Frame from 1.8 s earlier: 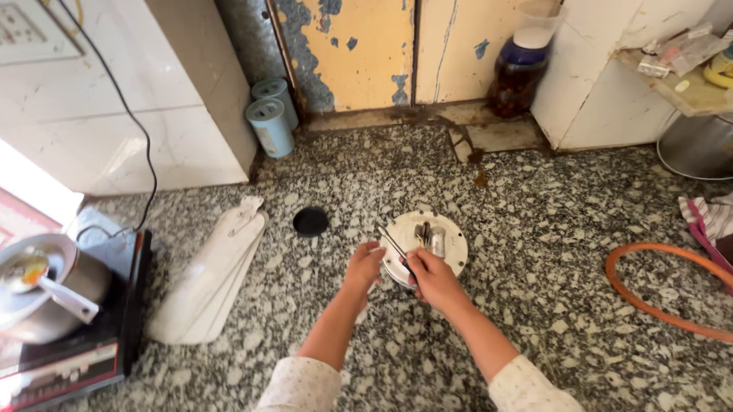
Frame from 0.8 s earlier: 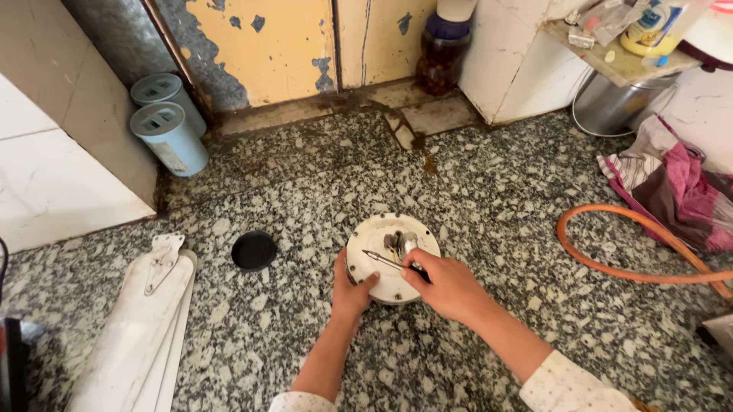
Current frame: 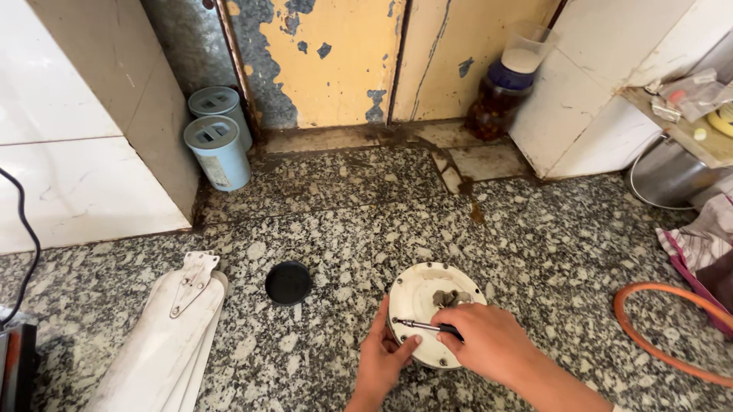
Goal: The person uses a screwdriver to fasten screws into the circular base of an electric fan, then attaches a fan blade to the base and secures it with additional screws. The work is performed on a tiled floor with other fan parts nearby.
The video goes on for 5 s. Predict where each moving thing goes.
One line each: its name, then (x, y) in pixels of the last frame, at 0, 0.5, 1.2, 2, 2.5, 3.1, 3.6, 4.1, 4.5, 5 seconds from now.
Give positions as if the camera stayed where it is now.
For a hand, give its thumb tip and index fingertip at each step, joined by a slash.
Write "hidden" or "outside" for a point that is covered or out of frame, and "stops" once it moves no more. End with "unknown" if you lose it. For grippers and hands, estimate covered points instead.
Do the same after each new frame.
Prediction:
black-handled screwdriver: (433, 327) (430, 323) (407, 317) (405, 316) (398, 320) (402, 318) (397, 319) (405, 315) stops
right hand: (441, 339)/(436, 325) (438, 333)/(433, 322) (421, 322)/(434, 317) (432, 318)/(433, 310) (435, 321)/(438, 323) (439, 323)/(425, 319) (431, 327)/(433, 322) (421, 326)/(434, 313) (426, 308)/(424, 304) (427, 314)/(434, 312)

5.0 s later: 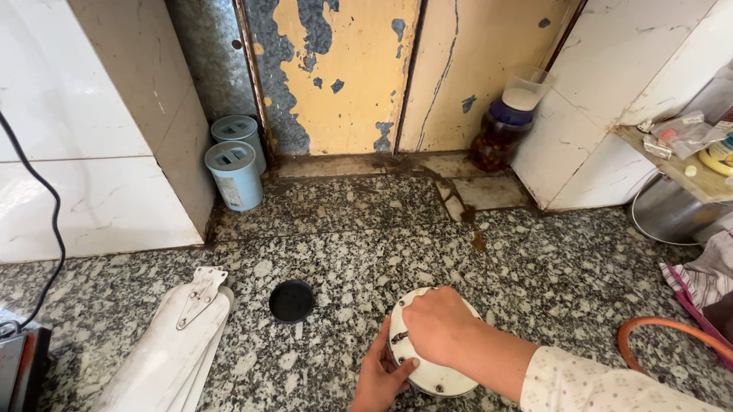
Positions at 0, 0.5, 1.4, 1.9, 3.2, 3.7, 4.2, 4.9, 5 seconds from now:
left hand: (416, 361)/(387, 321) (415, 360)/(387, 320) (416, 359)/(387, 320) (414, 360)/(387, 320) (417, 360)/(391, 319) (418, 362)/(389, 317) (405, 362)/(399, 333) (391, 347)/(397, 334) (392, 345)/(396, 334)
right hand: (423, 336)/(430, 334) (420, 328)/(413, 309) (406, 329)/(425, 329) (414, 342)/(425, 326) (403, 333)/(427, 336) (430, 341)/(435, 332) (426, 339)/(424, 323) (420, 336)/(429, 328) (430, 328)/(426, 318)

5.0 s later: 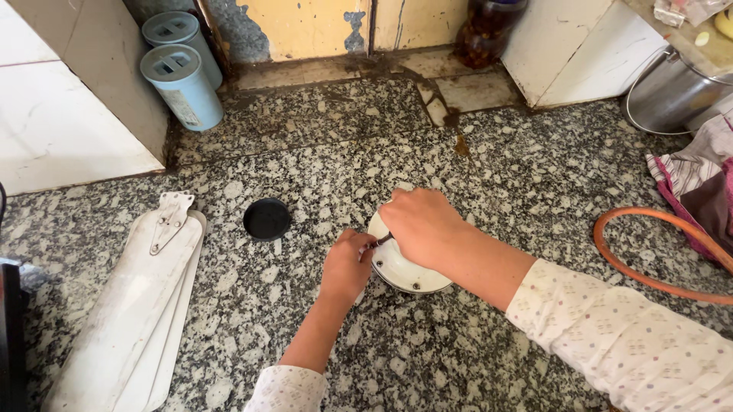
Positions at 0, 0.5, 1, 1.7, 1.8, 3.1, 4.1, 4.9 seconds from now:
black-handled screwdriver: (381, 240) (382, 240) (386, 241) (406, 221) (410, 228) (415, 266) (417, 258) (413, 263)
left hand: (370, 252)/(374, 241) (370, 252)/(373, 242) (376, 251)/(368, 245) (381, 243)/(364, 255) (375, 253)/(368, 242) (365, 281)/(358, 235) (315, 232)/(312, 212) (393, 286)/(365, 232)
right hand: (406, 230)/(401, 222) (402, 240)/(396, 220) (421, 237)/(412, 227) (419, 237)/(430, 224) (418, 241)/(425, 226) (422, 275)/(421, 257) (423, 265)/(424, 246) (423, 274)/(422, 262)

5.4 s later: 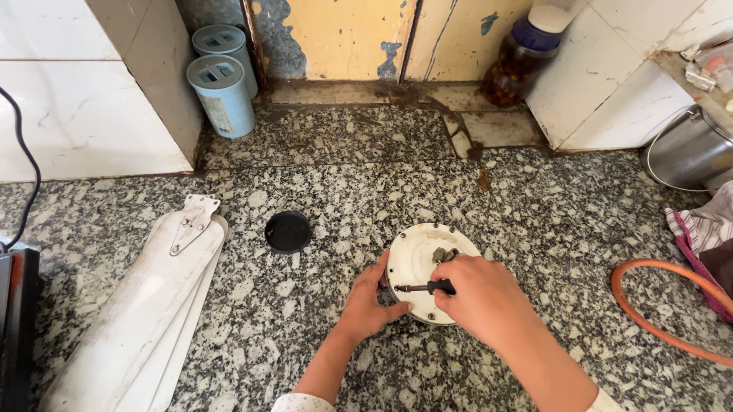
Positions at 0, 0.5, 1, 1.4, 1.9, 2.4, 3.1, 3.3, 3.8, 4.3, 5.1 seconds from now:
black-handled screwdriver: (428, 287) (403, 284) (397, 287) (403, 284) (402, 283) (401, 282) (421, 260) (429, 269) (429, 245) (437, 244) (423, 247)
left hand: (409, 311)/(385, 250) (409, 312)/(385, 253) (408, 311)/(385, 251) (409, 310)/(383, 250) (407, 310)/(384, 250) (410, 303)/(394, 255) (410, 274)/(406, 266) (416, 273)/(415, 263) (411, 274)/(411, 258) (415, 271)/(413, 253) (417, 268)/(414, 251)
right hand: (436, 298)/(435, 281) (421, 281)/(421, 272) (425, 300)/(427, 289) (431, 285)/(431, 281) (425, 287)/(429, 288) (415, 273)/(397, 253) (416, 271)/(421, 255) (430, 258)/(429, 257) (432, 256)/(423, 241) (426, 249)/(430, 215) (432, 256)/(428, 228)

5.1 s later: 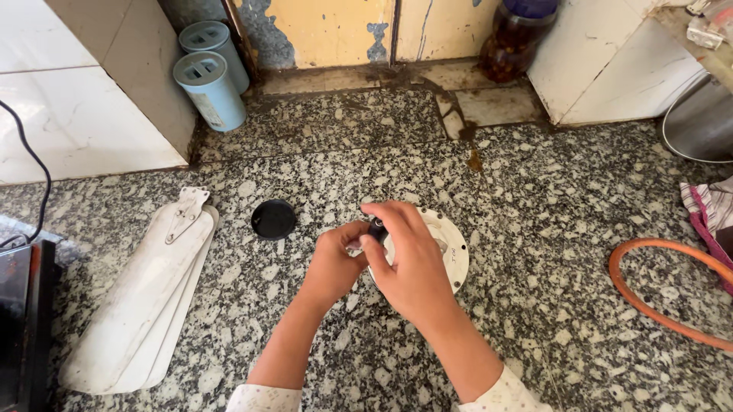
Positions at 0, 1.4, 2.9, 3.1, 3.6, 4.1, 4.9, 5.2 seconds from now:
black-handled screwdriver: (376, 230) (384, 229) (394, 237) (389, 238) (396, 246) (421, 249) (421, 252) (411, 259)
left hand: (379, 251)/(378, 234) (389, 265)/(378, 202) (371, 248)/(385, 228) (381, 259)/(389, 219) (348, 267)/(348, 248) (337, 298)/(351, 275) (358, 294)/(358, 292) (350, 291)/(352, 284)
right hand: (371, 239)/(367, 211) (382, 224)/(381, 188) (435, 187)/(410, 160) (425, 191)/(386, 167) (415, 204)/(399, 197) (451, 207)/(437, 204) (448, 210)/(435, 208) (435, 218)/(421, 217)

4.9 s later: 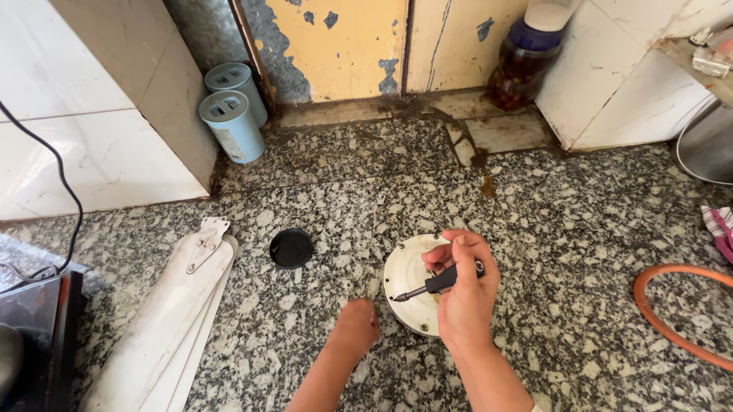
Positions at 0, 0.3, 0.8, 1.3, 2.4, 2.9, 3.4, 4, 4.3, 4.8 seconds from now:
black-handled screwdriver: (435, 283) (426, 289) (390, 314) (338, 307) (336, 306) (438, 261) (448, 281) (441, 277) (439, 278) (435, 278)
white fan blade: (160, 318) (160, 318) (160, 318) (134, 320) (172, 309) (248, 314) (285, 309) (286, 293) (290, 296) (294, 291)
small metal screw: hidden (363, 308) (325, 273) (290, 241) stops
left hand: (372, 323)/(372, 321) (365, 320)/(366, 313) (285, 243)/(289, 244) (224, 274)/(180, 250) (212, 293)/(157, 267) (285, 277)/(252, 267) (333, 295)/(305, 290) (364, 299)/(347, 251) (398, 308)/(386, 266) (387, 303)/(387, 270)
right hand: (460, 241)/(447, 239) (448, 248)/(434, 248) (401, 267)/(389, 283) (371, 289)/(358, 287) (374, 292)/(352, 285) (450, 274)/(427, 247) (455, 295)/(433, 268) (447, 289)/(427, 266) (442, 288)/(426, 270) (436, 291)/(421, 272)

